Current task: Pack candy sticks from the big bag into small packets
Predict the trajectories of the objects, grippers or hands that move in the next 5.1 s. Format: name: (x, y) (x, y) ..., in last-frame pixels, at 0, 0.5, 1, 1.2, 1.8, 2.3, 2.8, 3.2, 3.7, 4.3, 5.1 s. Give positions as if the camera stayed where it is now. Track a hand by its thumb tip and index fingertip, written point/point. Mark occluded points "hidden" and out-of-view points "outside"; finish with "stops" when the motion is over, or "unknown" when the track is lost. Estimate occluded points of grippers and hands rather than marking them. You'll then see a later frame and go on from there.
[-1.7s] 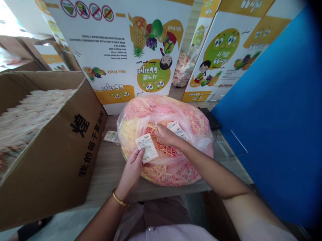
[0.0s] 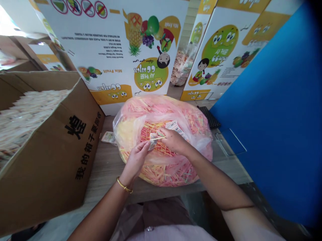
small printed candy packet: (153, 140) (156, 138) (154, 137) (158, 139) (156, 140) (156, 139) (157, 139) (156, 141) (155, 139) (147, 112) (157, 116)
bunch of candy sticks: (159, 138) (173, 128) (254, 124) (171, 134) (160, 134) (158, 133) (158, 140) (156, 144) hidden hidden hidden
left hand: (153, 141)/(155, 142) (153, 141)/(156, 141) (151, 139)/(155, 138) (155, 142)/(158, 141) (154, 142)/(157, 140) (154, 139)/(156, 138) (156, 141)/(159, 139) (155, 141)/(157, 140) (159, 143)/(160, 141) (139, 142)/(137, 132) (140, 146)/(140, 136)
right hand: (157, 136)/(159, 137) (167, 108)/(170, 121) (214, 106)/(204, 126) (174, 108)/(171, 126) (164, 116)/(161, 132) (155, 123)/(148, 131) (162, 113)/(150, 123) (159, 121)/(152, 127) (154, 137)/(151, 137) (147, 112)/(145, 109) (161, 110)/(162, 108)

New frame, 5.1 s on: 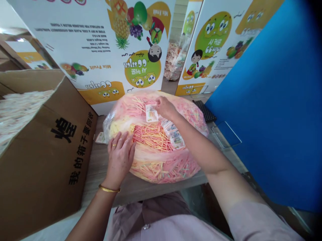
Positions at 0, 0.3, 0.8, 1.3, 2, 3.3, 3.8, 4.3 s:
small printed candy packet: (176, 139) (176, 139) (180, 137) (169, 131) (134, 139) stops
bunch of candy sticks: hidden hidden hidden hidden hidden (157, 128) (159, 120) (151, 135)
left hand: (134, 145)/(134, 136) (142, 150)/(146, 142) (149, 154)/(156, 146) (151, 151)/(148, 136) (135, 141)/(134, 137) (135, 139)/(136, 135) (137, 136)/(139, 134) (135, 137)/(137, 135)
right hand: (155, 107)/(155, 104) (177, 129)/(180, 131) (182, 130)/(184, 130) (173, 126)/(172, 131) (153, 147)/(153, 139) (154, 126)/(150, 122) (158, 125)/(158, 120) (146, 138)/(148, 136)

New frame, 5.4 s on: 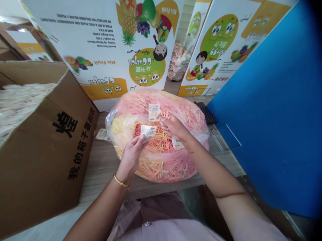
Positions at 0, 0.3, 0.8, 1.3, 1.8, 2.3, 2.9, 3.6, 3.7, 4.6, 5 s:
small printed candy packet: (148, 133) (149, 134) (153, 134) (154, 137) (156, 136) (155, 136) (154, 139) (154, 113) stops
small printed candy packet: hidden hidden hidden hidden hidden hidden hidden (179, 140) (179, 140) (162, 140) (140, 139)
bunch of candy sticks: (164, 116) (158, 125) (160, 133) (161, 137) (164, 126) (158, 128) (155, 140) hidden hidden hidden hidden
left hand: (146, 135)/(148, 135) (150, 135)/(153, 135) (152, 139)/(155, 138) (152, 137)/(155, 138) (153, 139)/(156, 137) (153, 138)/(156, 135) (156, 141)/(155, 137) (153, 140)/(153, 137) (153, 140)/(153, 137) (159, 143)/(155, 128) (139, 138)/(140, 132)
right hand: (158, 117)/(159, 119) (154, 126)/(155, 128) (156, 134)/(155, 130) (156, 134)/(158, 137) (170, 106)/(167, 123) (155, 117)/(145, 126) (154, 126)/(148, 122) (155, 108)/(154, 104) (160, 106)/(159, 103) (171, 132)/(171, 139) (165, 143)/(169, 137)

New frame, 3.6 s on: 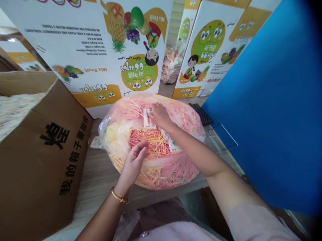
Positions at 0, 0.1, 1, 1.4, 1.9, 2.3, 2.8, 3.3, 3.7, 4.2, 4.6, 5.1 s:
small printed candy packet: (174, 145) (174, 145) (158, 146) (135, 146) (133, 145) (132, 143) (138, 142) (143, 140) (145, 141) (148, 141) stops
bunch of candy sticks: hidden hidden hidden hidden hidden hidden (152, 136) (161, 128) (158, 127) (157, 127) (153, 135) (148, 146)
left hand: (148, 146)/(148, 143) (148, 147)/(149, 143) (155, 150)/(150, 134) (134, 146)/(135, 138) (133, 146)/(133, 141) (133, 144)/(134, 140) (137, 144)/(141, 142) (144, 143)/(144, 142) (143, 145)/(146, 143) (145, 147)/(148, 143) (146, 145)/(150, 143) (145, 142)/(148, 140)
right hand: (150, 112)/(149, 108) (155, 110)/(153, 108) (166, 138)/(167, 144) (162, 148)/(166, 142) (159, 145)/(158, 142) (153, 142)/(155, 138) (153, 137)/(149, 135) (150, 130)/(151, 130) (149, 128)/(148, 131) (151, 117)/(152, 131) (147, 127)/(139, 139) (149, 128)/(140, 129)

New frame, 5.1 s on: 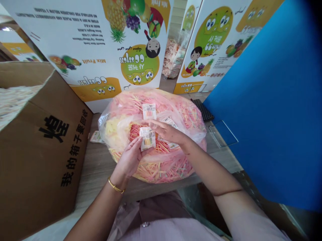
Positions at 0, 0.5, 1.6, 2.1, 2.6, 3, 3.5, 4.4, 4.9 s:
small printed candy packet: (147, 138) (150, 115) stops
small printed candy packet: hidden (173, 138) (160, 136) (139, 140) (140, 138) (140, 136) (145, 134) (151, 137) (150, 136)
left hand: (145, 137)/(147, 135) (147, 140)/(145, 133) (151, 142)/(149, 133) (137, 139)/(138, 137) (139, 139)/(141, 136) (141, 137)/(142, 135) (146, 138)/(146, 137) (147, 141)/(151, 139) (147, 140)/(150, 138)
right hand: (149, 122)/(140, 123) (150, 114)/(150, 116) (162, 133)/(162, 128) (160, 148)/(160, 145) (156, 135)/(152, 137) (158, 132)/(160, 133) (155, 130)/(154, 127) (174, 88)/(170, 110) (155, 109)/(147, 125)

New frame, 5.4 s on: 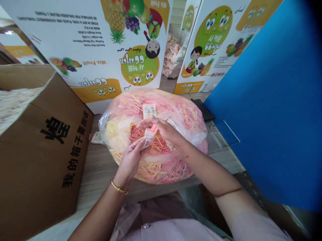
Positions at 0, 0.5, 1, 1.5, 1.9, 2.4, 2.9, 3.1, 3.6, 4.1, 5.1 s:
bunch of candy sticks: (153, 129) (154, 131) (149, 140) hidden hidden hidden hidden hidden hidden hidden hidden
left hand: (147, 140)/(149, 139) (152, 140)/(154, 138) (154, 143)/(155, 139) (155, 144)/(154, 141) (153, 143)/(154, 140) (148, 142)/(148, 141) (150, 144)/(152, 141) (149, 145)/(152, 140) (147, 144)/(150, 143) (147, 143)/(149, 141) (148, 146)/(151, 142)
right hand: (149, 117)/(137, 126) (151, 111)/(138, 118) (145, 120)/(139, 121) (144, 124)/(138, 129) (146, 122)/(155, 130) (158, 117)/(160, 122) (151, 129)/(151, 131) (157, 131)/(153, 133) (150, 134)/(151, 134) (151, 133)/(153, 134) (157, 139)/(157, 141)

